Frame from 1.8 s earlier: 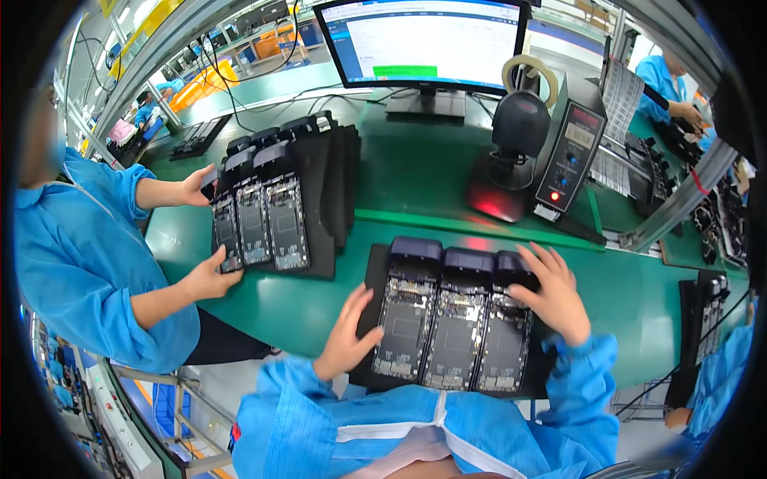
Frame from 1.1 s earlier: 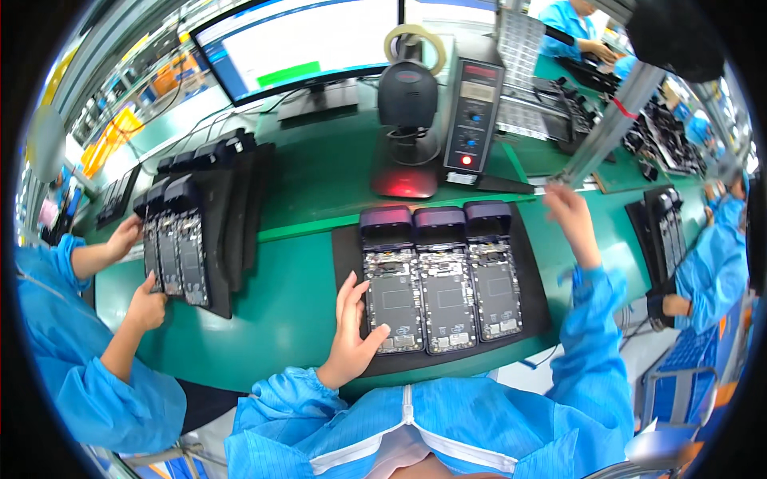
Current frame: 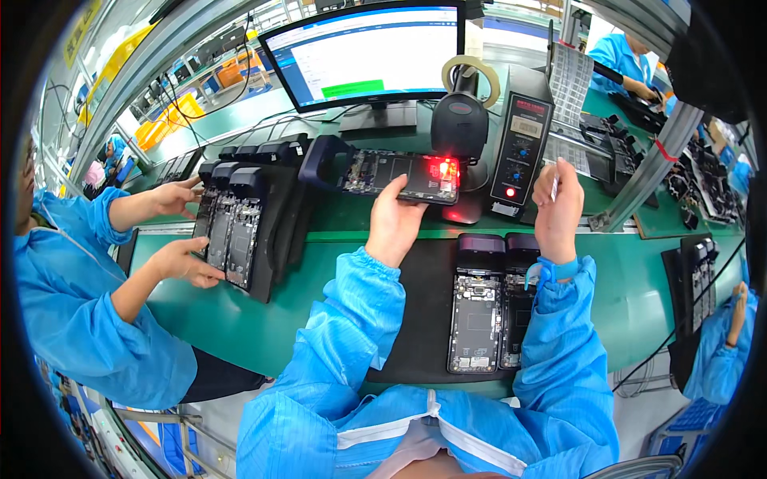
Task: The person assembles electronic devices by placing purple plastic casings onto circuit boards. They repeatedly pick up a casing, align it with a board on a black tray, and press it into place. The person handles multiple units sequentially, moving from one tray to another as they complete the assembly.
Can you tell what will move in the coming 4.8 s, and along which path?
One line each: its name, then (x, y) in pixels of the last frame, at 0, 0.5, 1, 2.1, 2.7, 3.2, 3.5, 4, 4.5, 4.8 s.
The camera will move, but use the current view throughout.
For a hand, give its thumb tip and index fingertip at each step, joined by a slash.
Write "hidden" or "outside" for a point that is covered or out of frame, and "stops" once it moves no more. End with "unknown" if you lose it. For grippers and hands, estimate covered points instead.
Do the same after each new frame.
purple device housing with circuit board: (383, 174) (395, 254) (412, 267) (414, 320) (420, 312) stops
purple device housing with circuit board: (476, 307) (476, 307) (476, 307) (476, 307) (476, 307) (427, 294) (388, 183) (421, 248) (455, 281) (469, 316)
small white barcode label: (555, 182) (457, 258) (455, 269) (406, 242) stops
small white barcode label: hidden hidden hidden hidden hidden (461, 172) (529, 186) (479, 254) (461, 263) (472, 240)
left hand: (402, 175)/(412, 170) (414, 284)/(409, 263) (420, 292)/(422, 279) (403, 338)/(373, 293) (468, 319)/(442, 276) (446, 322)/(451, 291) (404, 183)/(411, 177) (441, 280)/(436, 258) (457, 317)/(455, 286) (464, 336)/(454, 297)
right hand: (560, 160)/(554, 182) (435, 298)/(452, 250) (439, 291)/(449, 262) (594, 177)/(580, 185) (571, 164)/(564, 170) (478, 187)/(467, 188) (540, 161)/(534, 180) (468, 292)/(484, 239) (497, 239)/(497, 208) (508, 231)/(519, 230)

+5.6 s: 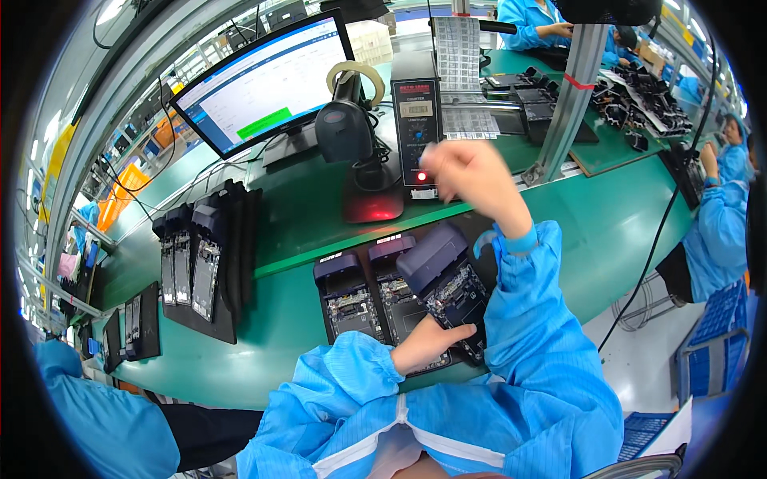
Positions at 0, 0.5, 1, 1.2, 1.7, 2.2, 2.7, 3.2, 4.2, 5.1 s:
purple device housing with circuit board: (349, 305) (349, 305) (349, 305) (349, 305) (349, 305) (349, 305) (349, 305) (349, 305) (349, 305) (506, 300)
purple device housing with circuit board: (399, 293) (399, 293) (399, 293) (399, 293) (399, 293) (399, 293) (399, 293) (399, 293) (399, 293) (517, 303)
purple device housing with circuit board: (448, 287) (369, 281) (290, 216) (291, 207) (284, 318) (294, 323) (298, 344) (502, 281) (480, 283) (575, 314)
black foam tray: (413, 305) (413, 305) (413, 305) (413, 305) (413, 305) (413, 305) (413, 305) (413, 305) (413, 305) (525, 305)
small white barcode label: (330, 256) (330, 256) (330, 256) (330, 256) (330, 256) (330, 256) (330, 256) (330, 256) (330, 256) (487, 222)
small white barcode label: (388, 238) (388, 238) (388, 238) (388, 238) (388, 238) (388, 238) (388, 238) (388, 238) (388, 238) (533, 234)
small white barcode label: hidden (494, 125) (403, 172) (429, 169) (370, 315) (363, 326) (364, 377) (518, 208) (481, 222) (573, 242)
left hand: (474, 328)/(475, 306) (406, 304)/(408, 285) (322, 210)/(329, 202) (317, 204)/(324, 197) (385, 305)/(372, 267) (395, 317)/(380, 276) (388, 342)/(398, 317) (354, 350)/(333, 321) (354, 363)/(341, 340) (430, 319)/(436, 282)
right hand: (424, 154)/(438, 178) (493, 128)/(486, 145) (415, 150)/(412, 174) (437, 139)/(435, 165) (370, 361)/(373, 303) (352, 350)/(366, 311) (369, 341)/(346, 274) (530, 287)/(533, 271) (509, 278)/(510, 263) (595, 312)/(594, 298)

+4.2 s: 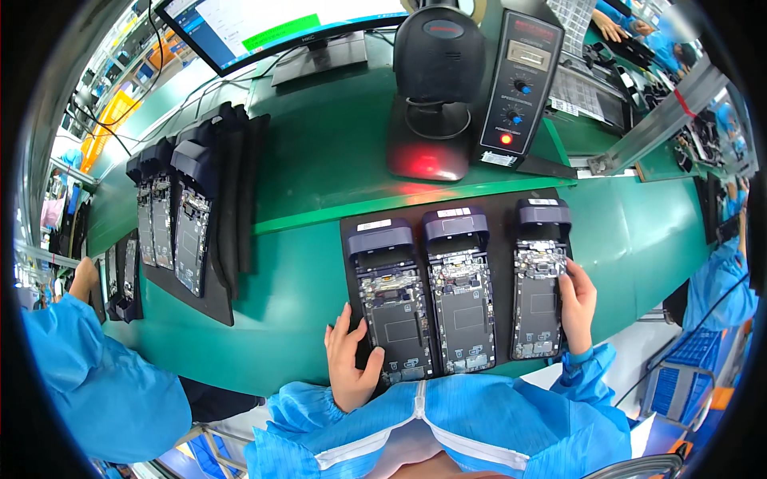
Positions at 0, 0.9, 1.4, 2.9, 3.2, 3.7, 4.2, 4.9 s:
purple device housing with circuit board: (392, 305) (554, 310) (681, 241) hidden hidden hidden hidden hidden
purple device housing with circuit board: (460, 293) (610, 340) (689, 281) hidden hidden hidden hidden hidden
purple device housing with circuit board: (541, 281) (599, 321) (670, 302) hidden hidden hidden hidden hidden
black foam tray: (461, 291) (569, 308) (660, 274) hidden hidden hidden hidden hidden
purple device housing with circuit board: (145, 216) (145, 216) (145, 216) (145, 216) (145, 216) (145, 216) (136, 234) (386, 318)
purple device housing with circuit board: (162, 212) (162, 212) (162, 212) (162, 212) (162, 212) (162, 212) (157, 221) (445, 315)
purple device housing with circuit board: (192, 224) (192, 224) (192, 224) (192, 224) (192, 224) (192, 224) (191, 215) (527, 286)
black foam tray: (188, 239) (188, 239) (188, 239) (188, 239) (188, 239) (188, 239) (172, 256) (457, 340)
small white barcode label: (374, 225) (569, 217) hidden hidden hidden hidden hidden hidden
small white barcode label: (453, 212) (604, 240) hidden hidden hidden hidden hidden hidden
small white barcode label: (543, 202) (630, 255) hidden hidden hidden hidden hidden hidden
left hand: (380, 352)/(365, 324) (482, 317)/(490, 269) (630, 222)/(633, 222) (420, 348)/(411, 318) (275, 358)/(242, 342) (157, 281)/(162, 280) (135, 285)/(133, 279) (374, 389)/(348, 339)
right hand: (562, 275)/(563, 256) (623, 325)/(623, 309) (675, 330)/(678, 322) (643, 145)/(652, 148) (631, 166)/(641, 156) (236, 257)/(242, 225) (197, 214)/(205, 202) (543, 287)/(535, 262)

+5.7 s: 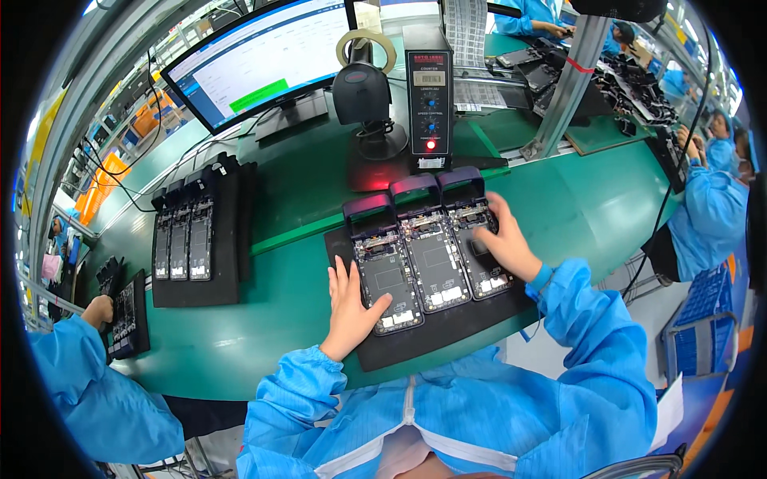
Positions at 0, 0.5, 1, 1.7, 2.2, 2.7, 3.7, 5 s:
purple device housing with circuit board: (382, 266) (383, 268) (350, 246) (307, 223) (345, 247) (344, 255) (355, 271) (355, 271)
purple device housing with circuit board: (430, 247) (430, 247) (430, 247) (430, 247) (430, 247) (430, 247) (430, 247) (364, 213)
purple device housing with circuit board: (477, 236) (466, 222) stops
small white barcode label: hidden hidden (381, 131) (387, 189) (376, 237) (360, 256) (337, 218) (337, 218)
left hand: (384, 300)/(351, 259) (342, 277)/(346, 254) (357, 259)/(358, 237) (329, 239)/(321, 221) (358, 269)/(352, 248) (354, 274)/(342, 256) (421, 255)/(389, 228) (388, 247)/(380, 229)
right hand: (481, 227)/(490, 194) (481, 103)/(478, 114) (393, 140)/(388, 148) (368, 219)/(372, 177) (345, 256)/(356, 226) (355, 219)/(362, 186) (506, 99)/(501, 108) (388, 196)/(389, 167)

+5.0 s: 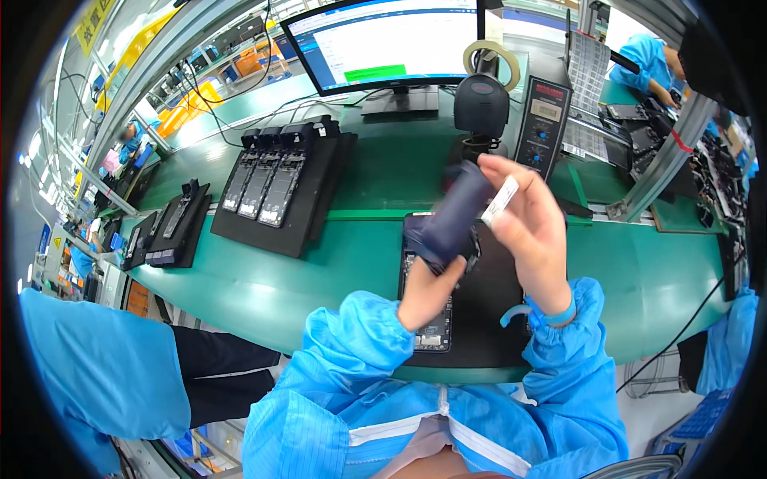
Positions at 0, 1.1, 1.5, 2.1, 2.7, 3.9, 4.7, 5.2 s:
purple device housing with circuit board: (453, 219) (467, 248) (476, 287) (483, 289) stops
purple device housing with circuit board: (543, 260) (543, 260) (536, 272) (496, 278) (460, 230) (500, 233) (429, 275) (553, 310)
small white barcode label: (500, 200) (473, 224) (480, 210) hidden hidden hidden (476, 210) (476, 210)
small white barcode label: hidden hidden hidden (589, 152) (475, 158) (530, 261) (389, 251) (560, 235)
left hand: (462, 258)/(461, 239) (470, 294)/(464, 256) (470, 303)/(449, 251) (509, 308)/(515, 296) (461, 247)/(473, 224) (481, 253)/(500, 207) (447, 318)/(452, 262) (405, 322)/(395, 297)
right hand: (488, 214)/(495, 187) (533, 166)/(535, 160) (548, 219)/(558, 209) (590, 153)/(586, 169) (494, 160)/(485, 165) (515, 276)/(542, 237) (488, 304)/(486, 260) (568, 303)/(575, 288)

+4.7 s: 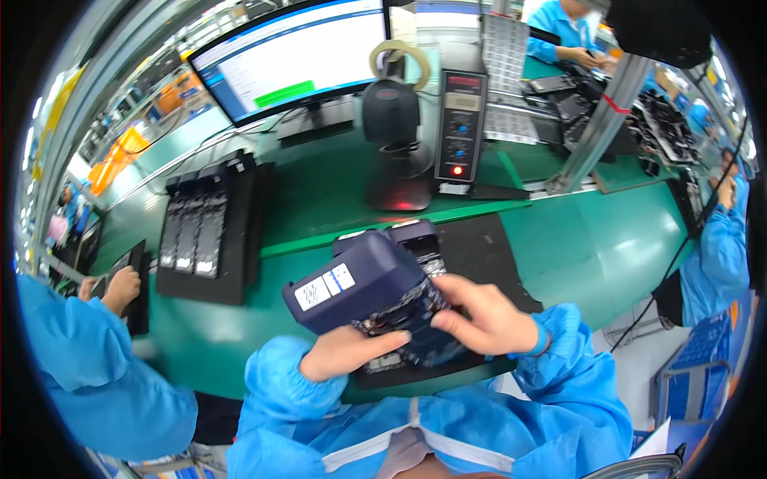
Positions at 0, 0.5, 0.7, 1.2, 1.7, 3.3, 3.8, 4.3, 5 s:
purple device housing with circuit board: (372, 299) (508, 294) (505, 290) (504, 289) (487, 288) hidden hidden hidden hidden
purple device housing with circuit board: (171, 228) (171, 228) (171, 228) (171, 228) (171, 228) (171, 228) (171, 228) (182, 251) (271, 288)
purple device housing with circuit board: (188, 228) (188, 228) (188, 228) (188, 228) (188, 228) (188, 228) (188, 228) (201, 244) (316, 291)
purple device housing with circuit board: (211, 228) (211, 228) (211, 228) (211, 228) (211, 228) (211, 228) (211, 228) (228, 232) (370, 290)
black foam tray: (204, 239) (204, 239) (204, 239) (204, 239) (204, 239) (204, 239) (204, 239) (216, 261) (325, 316)
small white barcode label: (324, 287) (504, 224) (500, 221) (500, 222) (479, 219) hidden hidden hidden hidden
left hand: (399, 341)/(391, 283) (362, 346)/(347, 322) (364, 349)/(349, 321) (365, 349)/(353, 320) (367, 352)/(360, 317) (455, 307)/(462, 289) (174, 287)/(176, 282) (184, 310)/(185, 304) (261, 383)/(243, 361)
right hand: (436, 322)/(425, 277) (525, 291)/(530, 273) (524, 289)/(528, 269) (527, 287)/(532, 266) (511, 297)/(529, 262) (669, 246)/(669, 234) (457, 278)/(450, 271) (266, 247)/(274, 229) (460, 320)/(463, 291)

